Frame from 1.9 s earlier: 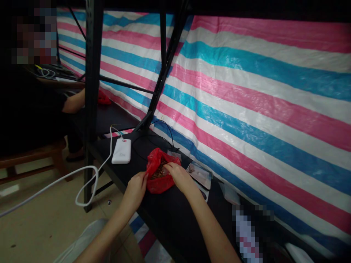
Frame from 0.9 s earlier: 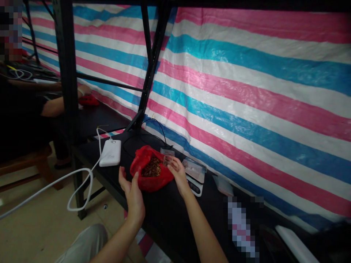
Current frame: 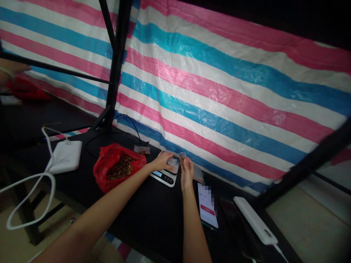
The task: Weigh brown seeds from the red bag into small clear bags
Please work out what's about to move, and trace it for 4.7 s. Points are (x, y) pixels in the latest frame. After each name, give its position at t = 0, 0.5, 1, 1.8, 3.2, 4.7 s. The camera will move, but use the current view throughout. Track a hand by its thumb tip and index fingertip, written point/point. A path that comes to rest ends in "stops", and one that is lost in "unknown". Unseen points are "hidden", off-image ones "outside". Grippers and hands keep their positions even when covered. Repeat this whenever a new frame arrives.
small clear scoop cup: (183, 156) (181, 156) (177, 156) (183, 154) (123, 170) (183, 158)
small clear zip bag: (173, 162) (171, 159) (170, 157) (171, 156) (165, 161) (173, 163)
left hand: (174, 170)/(175, 154) (174, 165)/(176, 157) (174, 162)/(175, 156) (175, 162)/(174, 152) (112, 159)/(115, 158) (174, 170)/(177, 158)
right hand: (184, 160)/(186, 158) (185, 159)/(186, 157) (180, 158)/(182, 152) (183, 157)/(186, 154) (125, 174)/(120, 164) (187, 161)/(187, 157)

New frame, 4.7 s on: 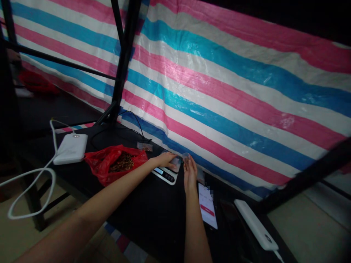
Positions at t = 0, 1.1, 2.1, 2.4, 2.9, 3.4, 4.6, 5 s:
small clear scoop cup: (186, 158) (184, 155) (129, 164) (132, 165) (129, 165) (142, 152) (189, 157) (190, 157)
small clear zip bag: (175, 161) (174, 154) (170, 159) (170, 159) (170, 159) (170, 159) (176, 160) (176, 161)
left hand: (176, 169)/(180, 157) (179, 160)/(180, 153) (122, 157)/(124, 152) (124, 155)/(124, 154) (127, 151)/(128, 152) (130, 147)/(131, 136) (178, 165)/(179, 156) (177, 168)/(179, 157)
right hand: (190, 161)/(190, 156) (187, 159)/(188, 152) (132, 167)/(131, 158) (134, 167)/(133, 160) (127, 169)/(128, 162) (146, 157)/(147, 151) (192, 161)/(191, 158) (192, 161)/(192, 158)

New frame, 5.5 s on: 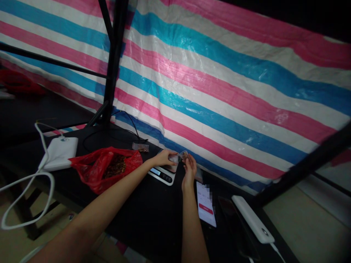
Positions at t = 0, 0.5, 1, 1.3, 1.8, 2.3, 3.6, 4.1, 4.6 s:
small clear scoop cup: (184, 156) (185, 156) (183, 155) (182, 155) (184, 156) (189, 165) (183, 167) stops
left hand: (177, 165)/(179, 154) (180, 162)/(183, 156) (180, 161)/(182, 156) (179, 161)/(181, 156) (179, 161)/(181, 155) (172, 158)/(172, 145) (160, 147)/(162, 147) stops
right hand: (188, 158)/(189, 154) (188, 158)/(190, 152) (187, 158)/(187, 151) (187, 158)/(186, 151) (187, 158)/(188, 151) (188, 164)/(191, 166) (179, 170)/(186, 163) (182, 177)/(185, 175) (183, 176)/(185, 177)

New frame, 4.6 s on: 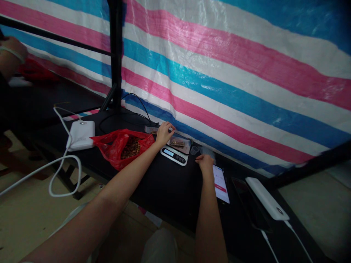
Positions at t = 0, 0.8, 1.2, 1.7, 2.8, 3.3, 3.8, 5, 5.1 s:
red plastic bag of seeds: (123, 148) (123, 148) (123, 148) (123, 148) (123, 148) (123, 148) (123, 148) (132, 150) (132, 150)
small clear scoop cup: (194, 150) hidden hidden hidden (196, 149) (195, 150) (195, 149) (205, 142) (191, 138)
small clear zip bag: (179, 143) (179, 143) (177, 136) (181, 135) (179, 143) stops
left hand: (173, 130)/(175, 130) (173, 132)/(175, 132) (180, 129)/(180, 125) (184, 135)/(183, 128) (171, 133)/(174, 134) (174, 133)/(174, 133) (174, 133)/(173, 134) (131, 135)/(133, 136) (131, 135)/(133, 136)
right hand: (196, 158)/(198, 159) (190, 139)/(190, 138) (183, 130)/(183, 125) (187, 126)/(184, 124) (205, 146)/(203, 143) (202, 146)/(202, 144) (201, 145)/(201, 144) (199, 142)/(207, 138) (185, 139)/(191, 132)

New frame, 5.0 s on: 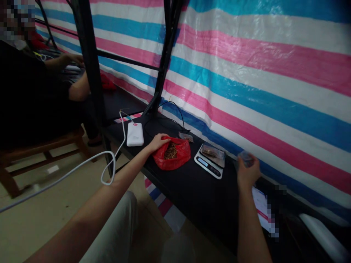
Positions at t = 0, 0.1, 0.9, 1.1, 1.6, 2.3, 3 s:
red plastic bag of seeds: (172, 153) (172, 153) (172, 154) (172, 154) (172, 155) (171, 154) (165, 148)
small clear scoop cup: (246, 159) (232, 152) (232, 167) (239, 167) (238, 165) hidden hidden
left hand: (172, 139)/(172, 140) (171, 139)/(172, 140) (171, 140)/(171, 140) (171, 140)/(171, 141) (171, 141)/(171, 142) (171, 141)/(171, 142) (218, 150)/(216, 147)
right hand: (239, 157)/(249, 154) (226, 151)/(233, 145) (230, 169)/(235, 165) (236, 172)/(238, 166) (232, 166)/(237, 163) (221, 148)/(219, 148) (224, 146)/(222, 146)

